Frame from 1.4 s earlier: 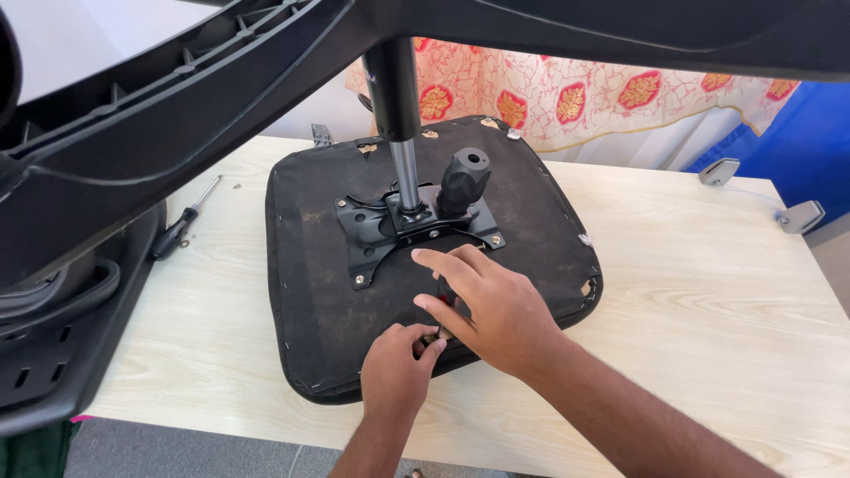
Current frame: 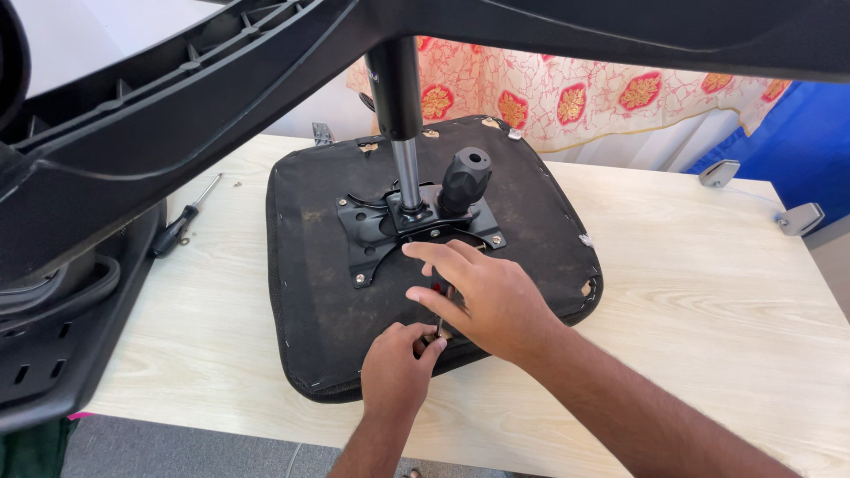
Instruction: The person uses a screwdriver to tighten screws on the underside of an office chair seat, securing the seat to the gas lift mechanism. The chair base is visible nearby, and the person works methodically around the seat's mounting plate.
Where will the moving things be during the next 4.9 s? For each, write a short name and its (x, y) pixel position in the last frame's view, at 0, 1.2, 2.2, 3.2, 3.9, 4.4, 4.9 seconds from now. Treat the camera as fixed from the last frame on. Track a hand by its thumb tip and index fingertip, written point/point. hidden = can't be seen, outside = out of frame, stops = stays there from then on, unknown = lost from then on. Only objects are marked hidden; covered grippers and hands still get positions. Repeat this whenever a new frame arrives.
black and red screwdriver: (442, 288) (446, 281) (443, 281) (437, 286) (568, 299) (597, 353) (634, 279)
small silver screw: hidden hidden hidden hidden (465, 271) (467, 281) (504, 295)
left hand: (442, 345)/(432, 333) (442, 343)/(433, 334) (443, 344)/(433, 333) (442, 343)/(433, 334) (451, 323)/(442, 317) (470, 287)/(462, 279) (505, 297)/(497, 286)
right hand: (419, 298)/(413, 248) (439, 296)/(421, 244) (435, 294)/(420, 243) (432, 301)/(418, 250) (538, 290)/(552, 289) (570, 349)/(579, 355) (614, 249)/(610, 255)

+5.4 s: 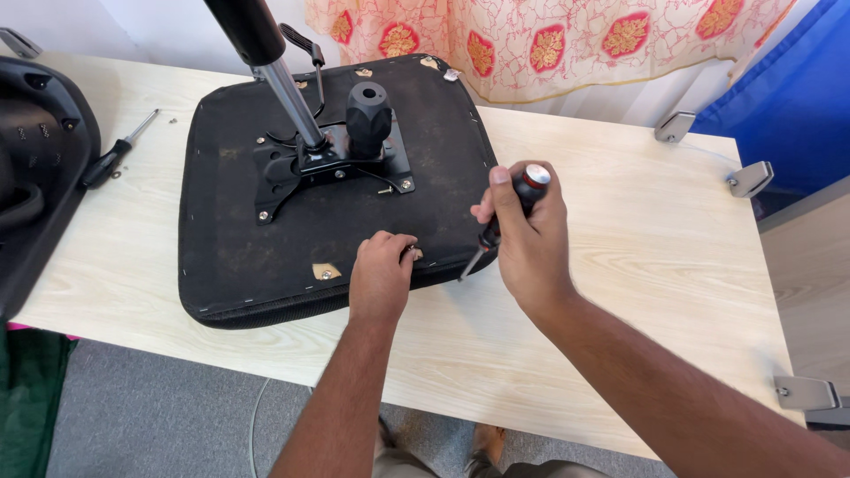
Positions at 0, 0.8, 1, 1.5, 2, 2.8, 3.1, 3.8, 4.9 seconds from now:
black and red screwdriver: (509, 212) (445, 193) (438, 194) (426, 193) (397, 195) (400, 194) (406, 192) (389, 191) (406, 203)
left hand: (414, 250)/(411, 242) (425, 262)/(419, 247) stops
right hand: (499, 171)/(501, 183) (437, 154)/(447, 163) (428, 155)/(440, 166) (432, 176)/(432, 135) (395, 197)/(391, 136) (383, 196)/(393, 144) (397, 199)/(400, 150) (386, 199)/(378, 142) (394, 206)/(404, 158)

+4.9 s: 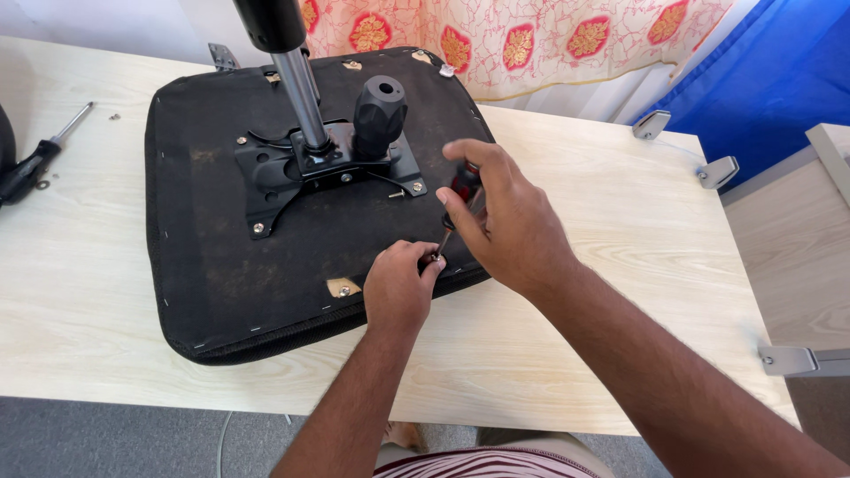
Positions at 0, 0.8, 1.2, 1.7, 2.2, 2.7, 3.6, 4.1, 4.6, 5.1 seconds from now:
right hand: (446, 201)/(458, 151) (441, 192)/(435, 129) (444, 182)/(444, 123) (434, 198)/(438, 144) (447, 188)/(445, 124) (432, 191)/(439, 133) (437, 199)/(431, 142) (440, 197)/(439, 131) (433, 205)/(446, 141) (438, 193)/(439, 135)

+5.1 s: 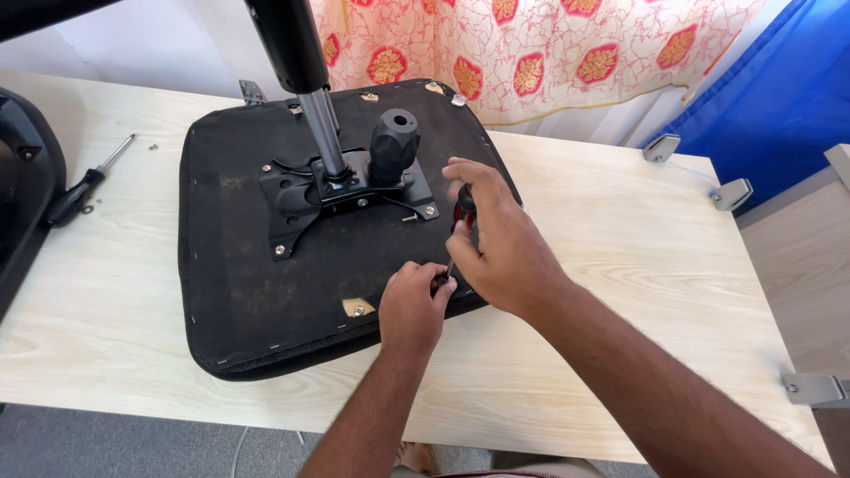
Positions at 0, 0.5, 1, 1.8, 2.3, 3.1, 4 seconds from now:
right hand: (447, 218)/(447, 165) (437, 232)/(446, 176) (459, 208)/(453, 155) (454, 222)/(452, 161) (450, 221)/(447, 173) (451, 229)/(438, 176) (458, 229)/(447, 194)

